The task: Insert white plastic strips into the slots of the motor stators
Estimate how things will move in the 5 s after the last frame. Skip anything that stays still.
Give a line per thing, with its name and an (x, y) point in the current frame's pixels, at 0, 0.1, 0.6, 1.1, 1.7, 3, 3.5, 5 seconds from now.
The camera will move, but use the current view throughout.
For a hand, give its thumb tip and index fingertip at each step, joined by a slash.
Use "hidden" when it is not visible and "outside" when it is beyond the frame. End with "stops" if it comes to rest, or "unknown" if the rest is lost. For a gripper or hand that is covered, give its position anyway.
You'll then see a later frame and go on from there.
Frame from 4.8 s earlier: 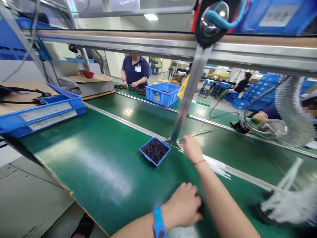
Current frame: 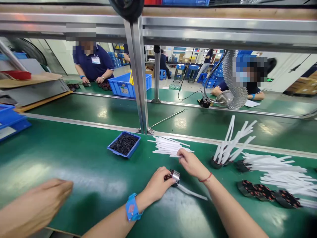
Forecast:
metal motor stator with copper windings: (174, 177) (175, 175) (176, 174) (176, 176) (177, 175) (168, 172) (175, 170) (176, 173)
white plastic strip: (192, 192) (193, 189) (185, 183) (185, 188) hidden (182, 190) (190, 183) (189, 194)
white plastic strip: (175, 156) (183, 160) (186, 180) (182, 181) hidden (183, 188) (191, 180) (194, 194)
white plastic strip: hidden hidden hidden hidden hidden (158, 154) (189, 164) (183, 175)
left hand: (174, 180)/(172, 182) (175, 179)/(173, 180) (174, 178)/(174, 179) (170, 177)/(174, 177) (172, 174)/(173, 179) (170, 173)/(167, 176) (172, 174)/(171, 173) (172, 174)/(173, 177)
right hand: (182, 159)/(176, 159) (189, 162)/(182, 162) (191, 183)/(186, 185) (181, 179)/(185, 185) (179, 181)/(180, 185) (167, 154)/(166, 155) (195, 169)/(188, 166) (179, 177)/(174, 173)

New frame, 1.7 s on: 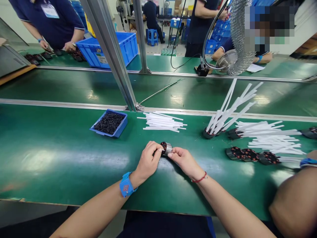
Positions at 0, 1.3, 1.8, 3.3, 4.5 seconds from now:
metal motor stator with copper windings: (166, 149) (158, 147) (166, 144) (166, 147) (165, 144)
white plastic strip: hidden (172, 161) (181, 154) (179, 164) hidden
white plastic strip: hidden (173, 159) (181, 151) (183, 164) hidden
white plastic strip: hidden (148, 130) (179, 138) (173, 148) hidden
left hand: (161, 148)/(163, 153) (160, 148)/(158, 150) (163, 148)/(162, 147) (162, 148)/(164, 150) (164, 149)/(163, 148)
right hand: (168, 154)/(170, 156) (158, 130)/(157, 130) (186, 141)/(179, 139) (169, 150)/(164, 147) (170, 150)/(169, 151)

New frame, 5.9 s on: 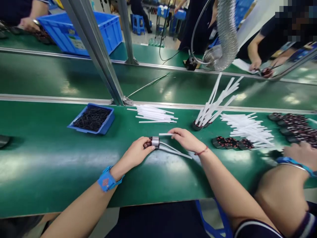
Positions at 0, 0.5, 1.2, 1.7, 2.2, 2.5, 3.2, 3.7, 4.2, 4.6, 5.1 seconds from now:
white plastic strip: (174, 153) (175, 160) (175, 164) (181, 172) (170, 156) (170, 151) (172, 154) (175, 158) (177, 161) (179, 162) (167, 153)
white plastic strip: (175, 149) (176, 158) (176, 163) (183, 172) (171, 155) (169, 146) (169, 148) (175, 156) (181, 165) (183, 165) (176, 159)
white plastic strip: (167, 134) (160, 141) hidden hidden hidden hidden (167, 139) (175, 139) (170, 134) (172, 134) (170, 139)
right hand: (173, 135)/(167, 136) (160, 145)/(159, 150) (158, 146)/(161, 147) (157, 147)/(158, 145) (162, 148)/(156, 148) (163, 130)/(162, 129) (175, 139)/(170, 140) (160, 144)/(158, 147) (159, 142)/(158, 143) (158, 142)/(160, 144) (163, 146)/(156, 146)

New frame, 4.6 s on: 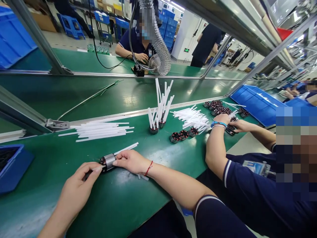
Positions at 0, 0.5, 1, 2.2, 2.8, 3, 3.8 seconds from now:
metal motor stator with copper windings: (108, 162) (105, 166) (106, 166) (104, 168) (108, 169) (109, 169) (108, 166)
white plastic strip: (139, 177) (122, 173) (127, 176) hidden (135, 174) (135, 177) (124, 189)
white plastic strip: (145, 177) (135, 175) (124, 172) hidden (137, 172) (136, 175) (121, 180)
white plastic strip: hidden hidden (121, 168) (117, 164) (126, 153) (124, 155) (116, 156)
white plastic strip: (126, 149) (123, 156) (114, 161) (126, 153) (117, 152) (120, 151) (114, 153)
left hand: (99, 168)/(100, 169) (106, 172)/(103, 171) (104, 173)/(104, 173) (105, 176)/(105, 169) (99, 182)/(107, 171) (99, 180)/(107, 174) (97, 173)/(101, 174)
right hand: (110, 165)/(114, 165) (115, 168)/(107, 171) (114, 159)/(112, 159) (118, 164)/(121, 171) (113, 166)/(119, 172) (112, 170)/(117, 175) unknown

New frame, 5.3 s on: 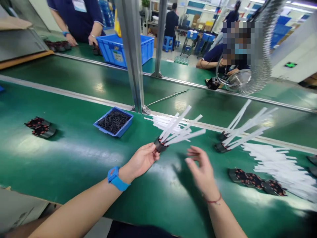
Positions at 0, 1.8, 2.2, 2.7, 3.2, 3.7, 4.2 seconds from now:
metal motor stator with copper windings: (160, 145) hidden (220, 156) stops
metal motor stator with copper windings: (46, 131) (34, 137) (90, 171) hidden hidden hidden (165, 159)
metal motor stator with copper windings: (36, 124) (26, 127) (86, 154) (140, 154) (144, 151) stops
left hand: (159, 148)/(160, 151) (39, 127)/(33, 124) (88, 160)/(94, 157) (145, 171)/(147, 160) (165, 164)/(163, 164) (166, 158)/(166, 161) (166, 157)/(166, 161)

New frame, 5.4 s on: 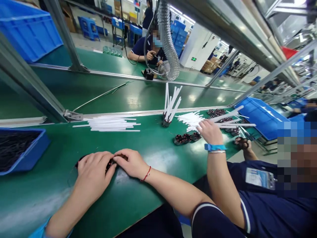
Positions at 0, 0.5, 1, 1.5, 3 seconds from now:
metal motor stator with copper windings: (110, 165) (110, 167) (110, 165) (116, 168) (116, 167)
left hand: (113, 162)/(113, 158) (112, 167)/(111, 159) (118, 171)/(114, 154) (115, 173)/(120, 163) (121, 173)/(120, 161)
right hand: (116, 157)/(112, 159) (113, 158)/(114, 161) (118, 162)/(116, 153) (117, 165)/(113, 155) (125, 148)/(122, 147)

